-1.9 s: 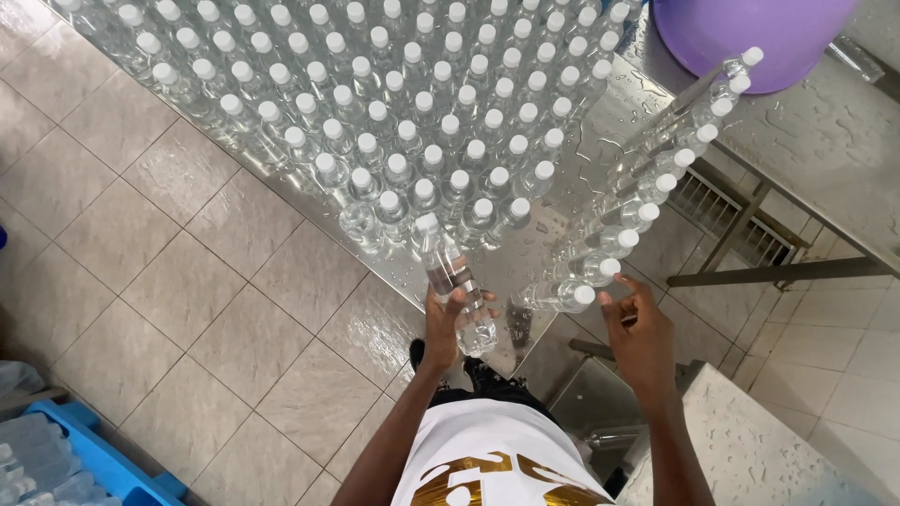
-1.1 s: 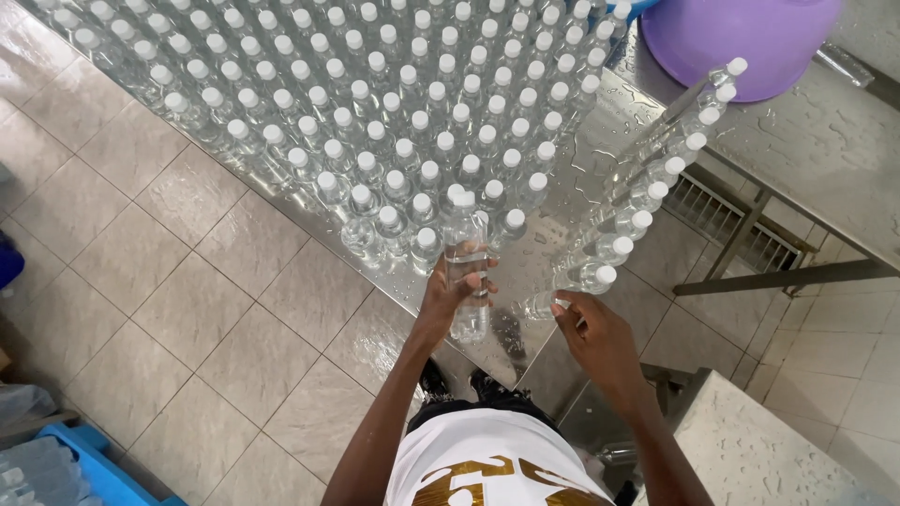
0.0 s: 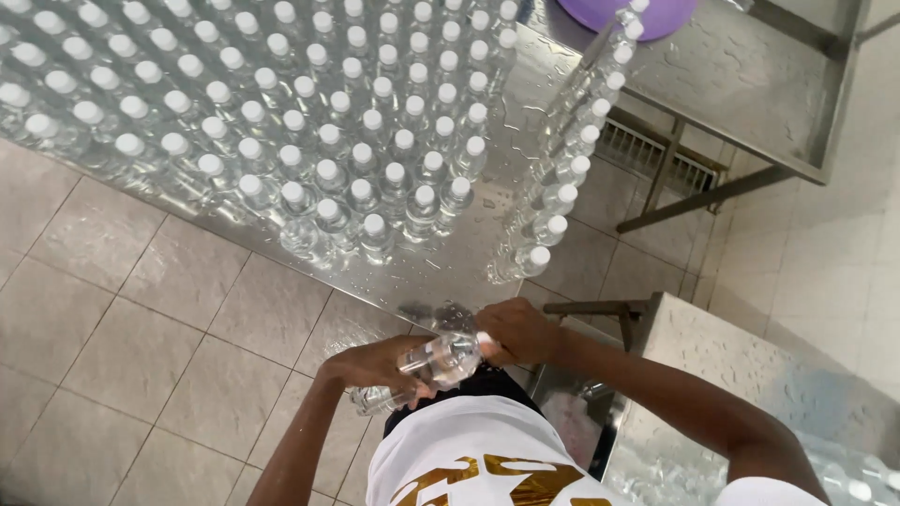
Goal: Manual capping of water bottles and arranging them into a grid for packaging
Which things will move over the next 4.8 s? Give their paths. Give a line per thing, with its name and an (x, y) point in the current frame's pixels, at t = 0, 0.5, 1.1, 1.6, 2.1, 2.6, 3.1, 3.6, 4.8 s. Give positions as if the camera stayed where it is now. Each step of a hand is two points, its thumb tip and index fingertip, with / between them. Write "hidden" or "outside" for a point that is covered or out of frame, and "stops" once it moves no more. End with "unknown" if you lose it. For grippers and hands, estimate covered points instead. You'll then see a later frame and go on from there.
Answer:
clear water bottle with white cap: (426, 370) (448, 384) (504, 335) (512, 301) (492, 296) (483, 265) stops
clear water bottle with white cap: (377, 242) (377, 242) (377, 242) (377, 242) (379, 248) (359, 244) (371, 213) (373, 213) (266, 307)
left hand: (428, 392)/(454, 356) (456, 384)/(473, 383) (495, 349)/(508, 310) (413, 298)/(384, 273) (404, 251)/(370, 235) (366, 236)/(385, 231) (387, 192)/(400, 205) (393, 219)/(397, 209) (275, 348)/(304, 303)
right hand: (486, 345)/(466, 325) (514, 345)/(519, 356) (545, 319)/(540, 320) (523, 290)/(535, 285) (507, 291)/(533, 294) (487, 279)/(501, 268) (453, 241)/(451, 234) (443, 229)/(441, 221) (352, 296)/(364, 316)

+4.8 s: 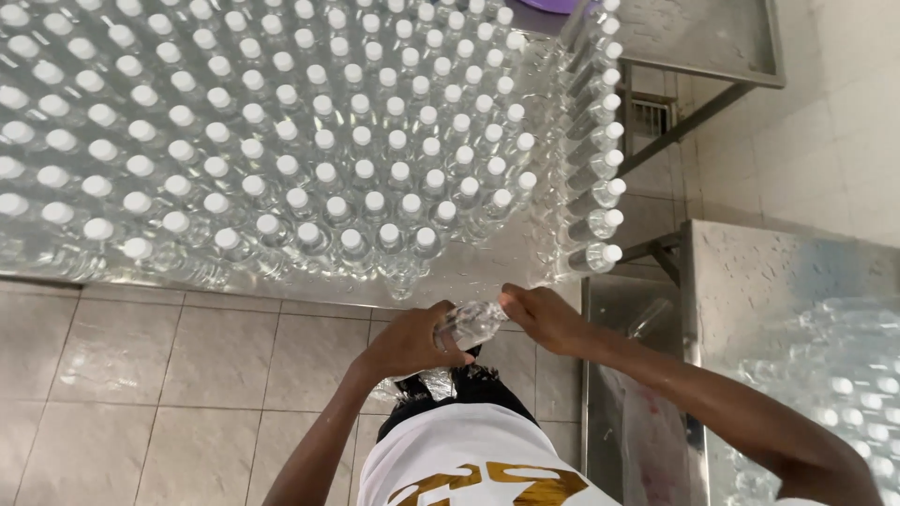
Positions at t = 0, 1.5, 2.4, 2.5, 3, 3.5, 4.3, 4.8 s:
clear water bottle with white cap: (461, 332) (581, 292) (573, 292) stops
clear water bottle with white cap: (510, 205) (510, 205) (518, 220) (520, 236) (462, 248) (461, 240) (448, 287) (443, 329)
left hand: (467, 368)/(461, 324) (511, 310)/(506, 281) (474, 306)/(466, 281) (488, 299)/(472, 269) (483, 246)/(479, 238) (483, 232)/(476, 222) (456, 331)/(447, 276) (442, 370)/(455, 312)
right hand: (507, 302)/(512, 317) (600, 291)/(610, 287) (524, 202)/(538, 193) (530, 217)/(548, 204) (533, 202)/(518, 182) (530, 239)/(518, 232) (490, 261)/(497, 248) (494, 317)/(496, 291)

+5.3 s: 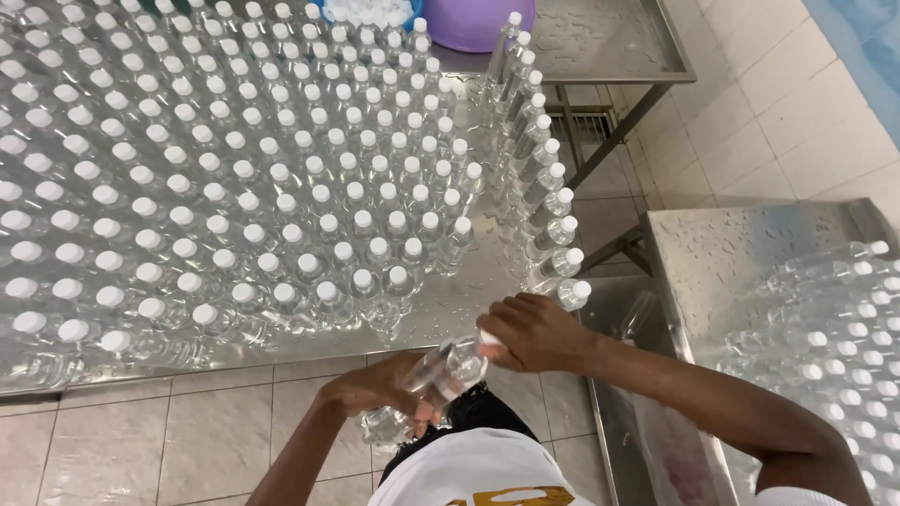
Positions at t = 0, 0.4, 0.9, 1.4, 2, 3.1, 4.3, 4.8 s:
clear water bottle with white cap: (433, 384) (436, 329) (498, 106) (476, 68) (480, 51) stops
clear water bottle with white cap: (451, 246) (451, 246) (451, 246) (451, 246) (451, 246) (394, 265) (399, 298) (416, 298)
left hand: (421, 417)/(455, 384) (444, 352)/(448, 328) (498, 160)/(463, 86) (432, 240)/(415, 219) (431, 239)/(424, 224) (365, 245)/(372, 234) (399, 313)/(382, 272) (410, 321)/(394, 279)
right hand: (484, 352)/(488, 332) (475, 256)/(505, 280) (518, 58)/(512, 62) (477, 33)/(486, 28) (478, 55)/(486, 54) (411, 181)/(393, 170) (394, 236)/(389, 224) (409, 231)/(440, 242)

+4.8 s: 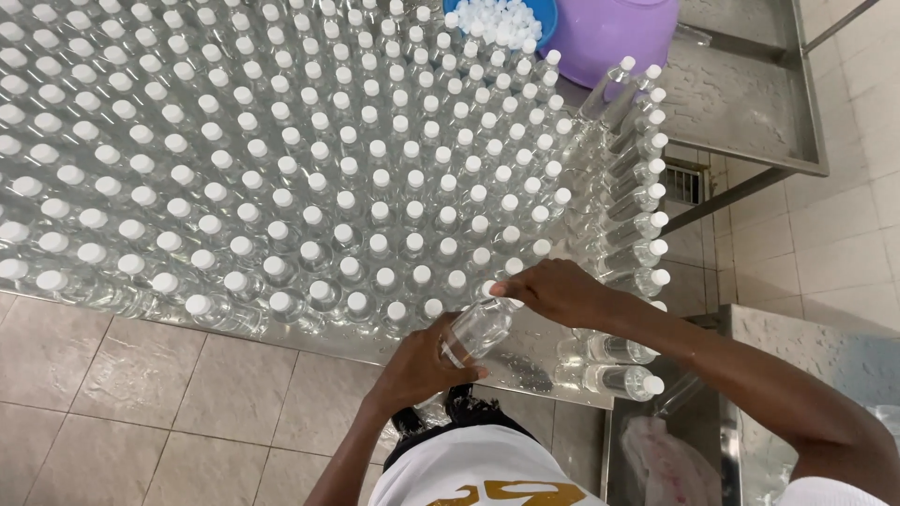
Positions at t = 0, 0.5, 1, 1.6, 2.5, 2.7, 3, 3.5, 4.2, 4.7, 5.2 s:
clear water bottle with white cap: (474, 333) (477, 343) (484, 346) (537, 316) (624, 103) (597, 117) (603, 112) stops
clear water bottle with white cap: (536, 281) (536, 281) (536, 281) (536, 281) (536, 281) (536, 281) (536, 281) (532, 292) (494, 348) (396, 294) (421, 289)
left hand: (479, 378)/(471, 325) (483, 382)/(466, 317) (485, 380)/(473, 317) (554, 344)/(555, 323) (467, 273)/(428, 241) (387, 351)/(360, 329) (404, 371)/(379, 350) (419, 339)/(411, 318) (492, 406)/(482, 309) (408, 284)/(395, 270) (447, 312)/(426, 268)
right hand: (501, 284)/(526, 300) (509, 288)/(551, 319) (522, 299)/(557, 335) (604, 248)/(616, 285) (627, 74)/(636, 75) (604, 93)/(613, 89) (610, 90)/(620, 83) (545, 262)/(547, 255) (496, 343)/(501, 303) (542, 302)/(526, 293) (512, 279)/(505, 247)

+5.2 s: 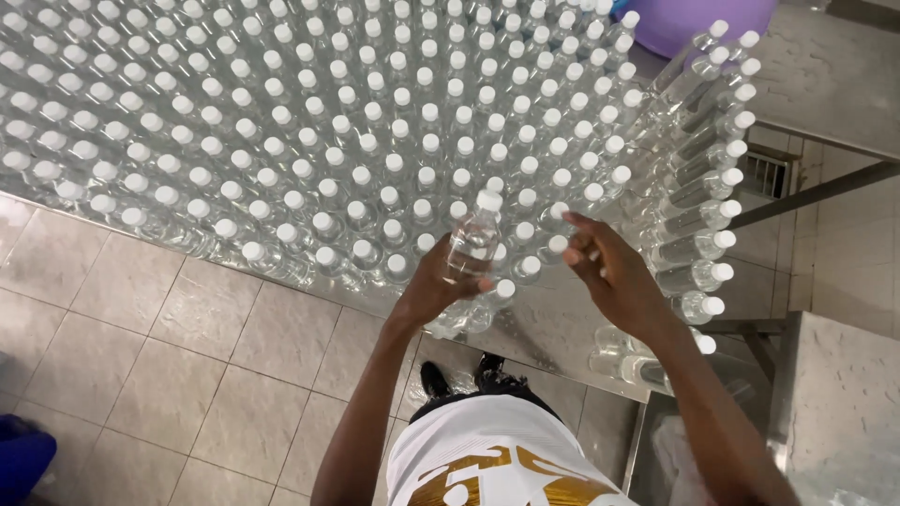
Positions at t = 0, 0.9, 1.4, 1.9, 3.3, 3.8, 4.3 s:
clear water bottle with white cap: (470, 256) (494, 326) (509, 353) (570, 322) (673, 120) hidden hidden
clear water bottle with white cap: (600, 192) (600, 192) (600, 192) (600, 192) (600, 192) (632, 197) (546, 245)
left hand: (494, 281)/(477, 236) (496, 365)/(497, 297) (543, 388)/(548, 329) (616, 334)/(628, 325) (506, 286)/(488, 264) (490, 307)/(482, 268) (515, 333)/(510, 226)
right hand: (567, 254)/(563, 220) (539, 312)/(550, 316) (588, 323)/(600, 329) (706, 268)/(702, 281) (687, 97)/(717, 68) (617, 184)/(636, 173) (579, 214)/(568, 193)

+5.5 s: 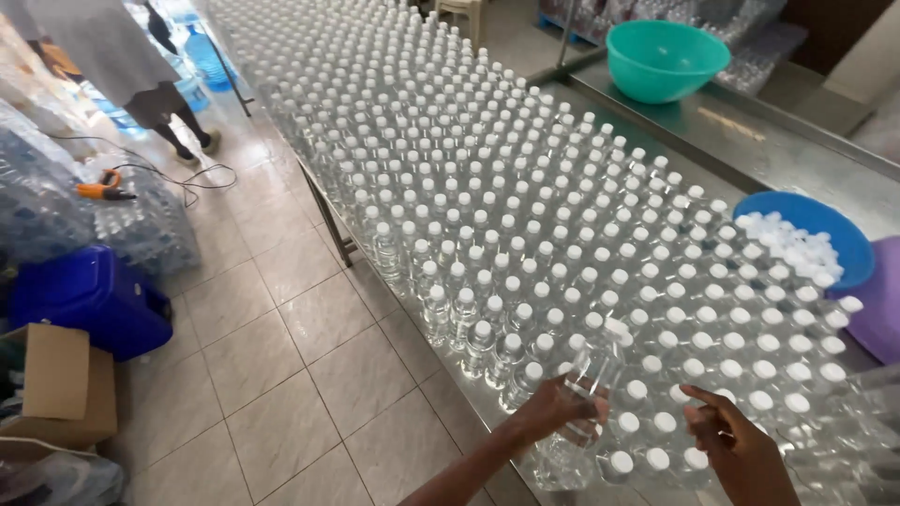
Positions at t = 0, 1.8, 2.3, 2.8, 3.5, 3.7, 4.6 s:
clear water bottle with white cap: (591, 384) (637, 462) (572, 478) (724, 493) outside outside outside
left hand: (604, 408)/(606, 398) (617, 495)/(627, 432) (606, 494)/(640, 491) (686, 501)/(686, 461) (782, 488)/(782, 406) (628, 440)/(609, 375) (576, 475)/(570, 430)

